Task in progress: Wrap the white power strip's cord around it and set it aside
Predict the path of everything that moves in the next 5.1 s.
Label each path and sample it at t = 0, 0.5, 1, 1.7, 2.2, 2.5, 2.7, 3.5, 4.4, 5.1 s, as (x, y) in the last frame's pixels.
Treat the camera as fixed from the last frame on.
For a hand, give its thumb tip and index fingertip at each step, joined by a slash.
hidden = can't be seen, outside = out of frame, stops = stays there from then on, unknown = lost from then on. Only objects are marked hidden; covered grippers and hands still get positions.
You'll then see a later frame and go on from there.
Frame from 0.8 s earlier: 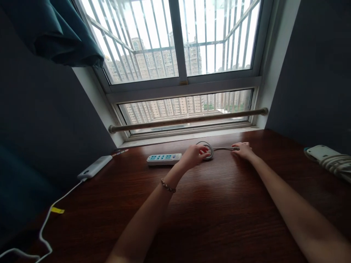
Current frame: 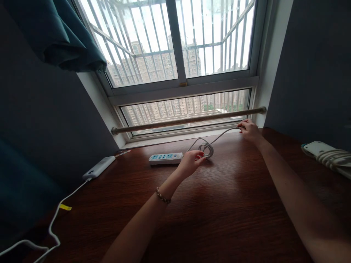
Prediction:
white power strip with blue sockets and cord: (166, 158) (167, 158) (168, 159) (167, 158) (167, 158) (167, 159) (168, 159) (168, 159) (170, 166) (169, 165)
left hand: (207, 158)/(206, 155) (195, 151)/(194, 152) (191, 151)/(193, 146) (189, 143)/(194, 136) (197, 151)/(201, 142) (199, 156)/(203, 150) (198, 156)/(202, 153) (195, 155)/(200, 154) (191, 158)/(193, 158) (185, 165)/(188, 166)
right hand: (239, 128)/(237, 128) (224, 127)/(223, 119) (219, 133)/(217, 115) (199, 153)/(200, 136) (201, 150)/(201, 138) (201, 149)/(200, 143) (201, 149)/(199, 145) (203, 145)/(203, 142) (205, 144)/(206, 137) (207, 143)/(209, 135)

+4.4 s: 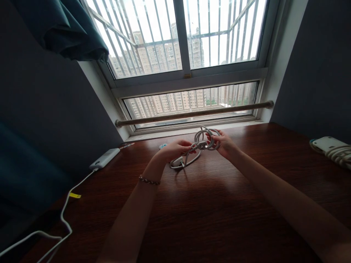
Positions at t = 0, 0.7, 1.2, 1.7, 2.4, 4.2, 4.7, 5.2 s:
white power strip with blue sockets and cord: (173, 159) (171, 158) (171, 156) (165, 153) (166, 153) (172, 153) (173, 154) (169, 150)
left hand: (197, 150)/(198, 150) (190, 158)/(193, 158) (185, 141)/(184, 139) (196, 135)/(192, 129) (198, 138)/(191, 137) (168, 147)/(168, 149) (175, 144)/(173, 145) (193, 177)/(194, 173)
right hand: (211, 137)/(212, 130) (213, 135)/(214, 127) (215, 137)/(215, 133) (206, 143)/(203, 133) (202, 142)/(197, 138) unknown

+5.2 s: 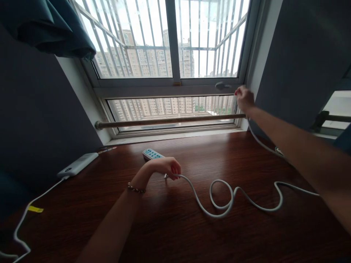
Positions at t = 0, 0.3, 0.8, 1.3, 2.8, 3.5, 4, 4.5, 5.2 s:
white power strip with blue sockets and cord: (156, 156) (155, 156) (157, 159) (146, 136) (184, 154) (171, 135) (184, 156) (176, 132) (178, 128)
left hand: (178, 182)/(179, 178) (175, 180)/(180, 177) (156, 159)/(164, 157) (149, 145)/(147, 130) (169, 163)/(178, 149) (167, 145)/(162, 137) (168, 166)/(176, 150) (175, 133)/(174, 134) (178, 134)/(172, 130)
right hand: (235, 95)/(235, 97) (219, 135)/(220, 136) (214, 146)/(216, 147) (206, 147)/(206, 144) (198, 123)/(200, 124) (193, 143)/(191, 143) (181, 146)/(177, 146) (176, 138)/(178, 145) (189, 146)/(191, 149)

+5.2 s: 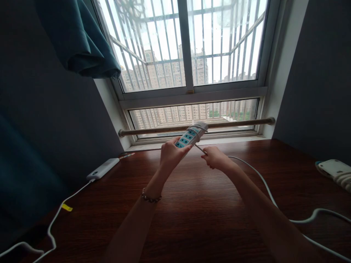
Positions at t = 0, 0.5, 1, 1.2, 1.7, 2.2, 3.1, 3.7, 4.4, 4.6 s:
white power strip with blue sockets and cord: (190, 137) (192, 154) (194, 138) (183, 134) (194, 161) (187, 137) (200, 149) (200, 142) (186, 147) (199, 164)
left hand: (189, 144)/(184, 139) (183, 163)/(188, 147) (189, 148)/(186, 138) (183, 143)/(177, 136) (182, 170)/(187, 152) (185, 146)/(180, 137) (189, 157)/(190, 145) (193, 146)/(194, 145) (185, 154)/(182, 146) (192, 173)/(195, 160)
right hand: (202, 157)/(204, 160) (207, 145)/(209, 145) (197, 149)/(197, 153) (195, 167)/(197, 170) (207, 143)/(206, 141) (192, 156)/(191, 160) unknown

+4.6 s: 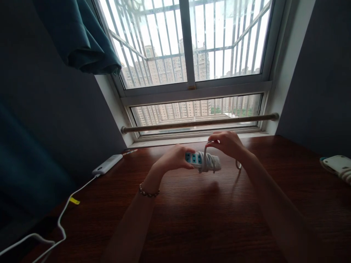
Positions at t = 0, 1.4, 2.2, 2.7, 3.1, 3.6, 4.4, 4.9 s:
white power strip with blue sockets and cord: (201, 160) (213, 138) (206, 131) (205, 132) (198, 131) (195, 131) (206, 173) (225, 139)
left hand: (194, 168)/(197, 156) (204, 147)/(200, 134) (196, 140)/(193, 130) (196, 137)/(197, 130) (185, 131)/(198, 138) (191, 136)/(188, 135) (192, 179)/(200, 164) (203, 149)/(203, 137)
right hand: (205, 145)/(209, 145) (204, 146)/(201, 145) (209, 139)/(202, 139) (215, 135)/(202, 142) (207, 137)/(206, 142) (203, 146)/(207, 149) (201, 177)/(206, 162) (205, 139)/(207, 143)

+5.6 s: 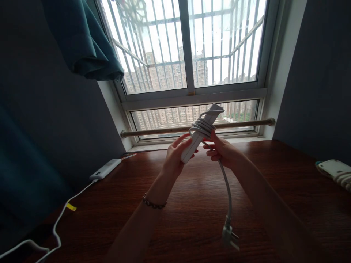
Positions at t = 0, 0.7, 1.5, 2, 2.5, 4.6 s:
white power strip with blue sockets and cord: (201, 131) (200, 135) (185, 136) (217, 198) (190, 132) (198, 139)
left hand: (192, 138)/(190, 133) (192, 138)/(198, 139) (181, 147)/(179, 131) (196, 195)/(210, 171) (181, 135)/(189, 138) unknown
right hand: (205, 134)/(202, 141) (203, 135)/(210, 148) (212, 154)/(206, 159) (210, 141)/(213, 145) (210, 136)/(216, 133) (197, 143)/(211, 125)

